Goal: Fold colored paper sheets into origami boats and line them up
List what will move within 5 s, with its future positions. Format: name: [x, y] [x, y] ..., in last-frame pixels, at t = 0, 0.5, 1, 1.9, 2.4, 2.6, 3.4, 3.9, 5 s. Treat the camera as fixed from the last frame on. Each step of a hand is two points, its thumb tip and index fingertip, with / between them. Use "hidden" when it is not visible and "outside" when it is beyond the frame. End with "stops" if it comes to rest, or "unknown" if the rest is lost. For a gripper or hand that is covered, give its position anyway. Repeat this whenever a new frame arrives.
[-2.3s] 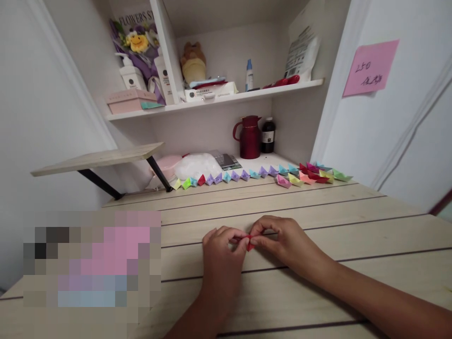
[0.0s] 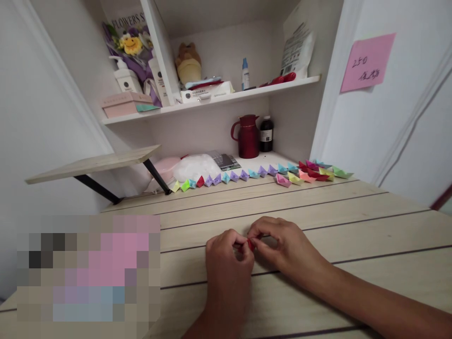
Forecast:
red origami boat: [251, 245] [249, 246] [247, 243] [252, 244] [251, 244] [251, 243] [252, 244] [253, 251] [256, 252]
left hand: [242, 246]/[248, 252] [242, 245]/[247, 251] [235, 242]/[238, 244] [239, 246]/[245, 246] [238, 249]/[242, 242] [240, 250]/[240, 234] [242, 250]/[248, 243] [237, 258]/[248, 250] [240, 262]/[256, 251]
right hand: [258, 241]/[251, 247] [259, 241]/[254, 248] [260, 235]/[257, 238] [255, 245]/[249, 232] [259, 246]/[249, 243] [258, 245]/[250, 245] [259, 246]/[255, 248] [264, 249]/[258, 249] [270, 249]/[260, 247]

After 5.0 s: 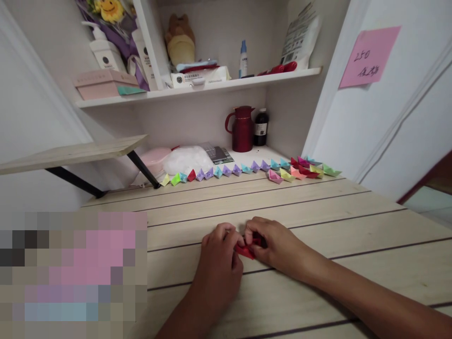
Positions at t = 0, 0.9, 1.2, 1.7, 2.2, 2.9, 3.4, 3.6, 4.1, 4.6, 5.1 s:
left hand: [229, 260]/[246, 249] [237, 258]/[245, 250] [239, 255]/[245, 249] [239, 252]/[243, 249] [241, 255]/[245, 250] [241, 256]/[245, 251] [242, 255]/[246, 251] [242, 256]/[246, 251] [238, 256]/[245, 252] [249, 261]/[248, 246] [238, 247]/[239, 252]
right hand: [259, 247]/[250, 246] [255, 244]/[248, 247] [255, 244]/[250, 244] [257, 243]/[246, 244] [256, 245]/[248, 244] [266, 247]/[249, 235] [255, 245]/[245, 245] [252, 244]/[243, 249] [257, 244]/[241, 241] [254, 242]/[250, 244] [251, 249]/[250, 246]

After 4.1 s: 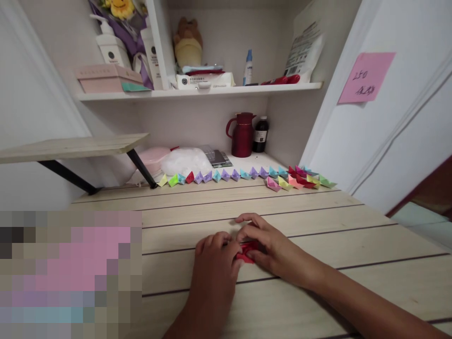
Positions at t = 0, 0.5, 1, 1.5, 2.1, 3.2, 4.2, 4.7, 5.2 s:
red origami boat: [247, 251] [244, 255] [241, 250] [243, 242] [242, 239] [242, 238] [235, 237] [237, 235] [247, 244]
left hand: [235, 263]/[242, 259] [246, 269]/[245, 254] [235, 254]/[236, 259] [235, 250]/[237, 255] [239, 246]/[222, 219] [240, 241]/[243, 252] [234, 238]/[236, 255] [235, 240]/[239, 257] [233, 252]/[238, 257]
right hand: [255, 253]/[239, 248] [252, 250]/[247, 251] [249, 257]/[247, 254] [247, 243]/[256, 240] [248, 240]/[248, 226] [246, 238]/[245, 257] [230, 249]/[230, 264] [231, 253]/[237, 267] [251, 260]/[247, 234]

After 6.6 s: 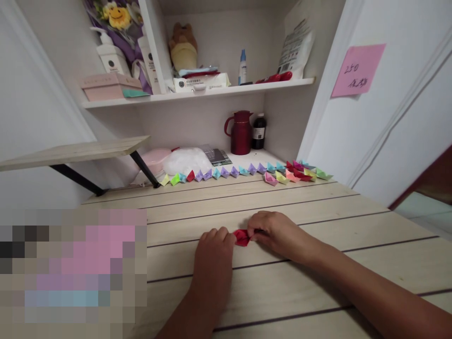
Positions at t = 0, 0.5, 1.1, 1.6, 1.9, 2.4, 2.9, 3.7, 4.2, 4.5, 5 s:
left hand: [227, 244]/[235, 250] [226, 243]/[234, 250] [231, 242]/[237, 249] [234, 243]/[237, 249] [234, 243]/[238, 249] [235, 244]/[239, 249] [236, 253]/[238, 229] [231, 253]/[237, 236] [239, 253]/[244, 240] [237, 253]/[239, 243] [238, 253]/[241, 251]
right hand: [255, 236]/[252, 242] [254, 231]/[250, 223] [248, 237]/[247, 244] [246, 233]/[244, 238] [248, 233]/[245, 238] [250, 234]/[243, 236] [257, 219]/[252, 214] [252, 218]/[244, 221] [247, 225]/[240, 228] [247, 225]/[240, 226] [254, 234]/[249, 231]

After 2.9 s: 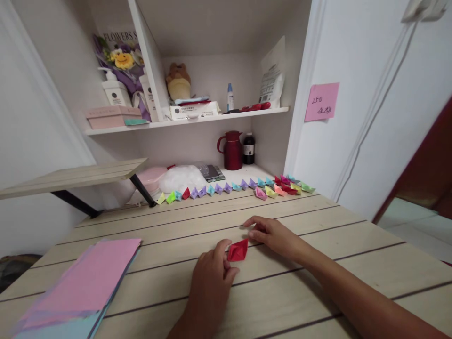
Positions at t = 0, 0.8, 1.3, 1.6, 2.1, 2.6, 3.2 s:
left hand: [232, 272]/[233, 247] [226, 272]/[232, 254] [234, 271]/[239, 257] [232, 271]/[234, 261] [233, 272]/[236, 270] [234, 271]/[236, 267] [232, 270]/[235, 260]
right hand: [250, 235]/[245, 231] [244, 235]/[238, 238] [241, 242]/[235, 246] [241, 242]/[235, 243] [247, 251]/[242, 248] [243, 281]/[244, 274] [243, 265]/[244, 272]

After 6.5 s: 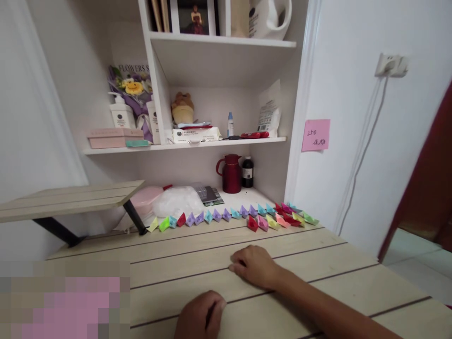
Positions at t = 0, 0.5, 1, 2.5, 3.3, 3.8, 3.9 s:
pink paper sheet: [78, 315] [78, 315] [78, 315] [70, 324] [226, 298] [235, 314] [238, 316]
left hand: [220, 300]/[223, 317] [219, 292]/[219, 304] outside outside [218, 283]/[222, 277] [236, 299]/[239, 297] [238, 304]/[239, 305]
right hand: [234, 262]/[244, 268] [247, 292]/[244, 294] [246, 304]/[248, 305] [245, 305]/[248, 303] [254, 285]/[254, 249] [250, 318]/[236, 282] [250, 313]/[241, 294]

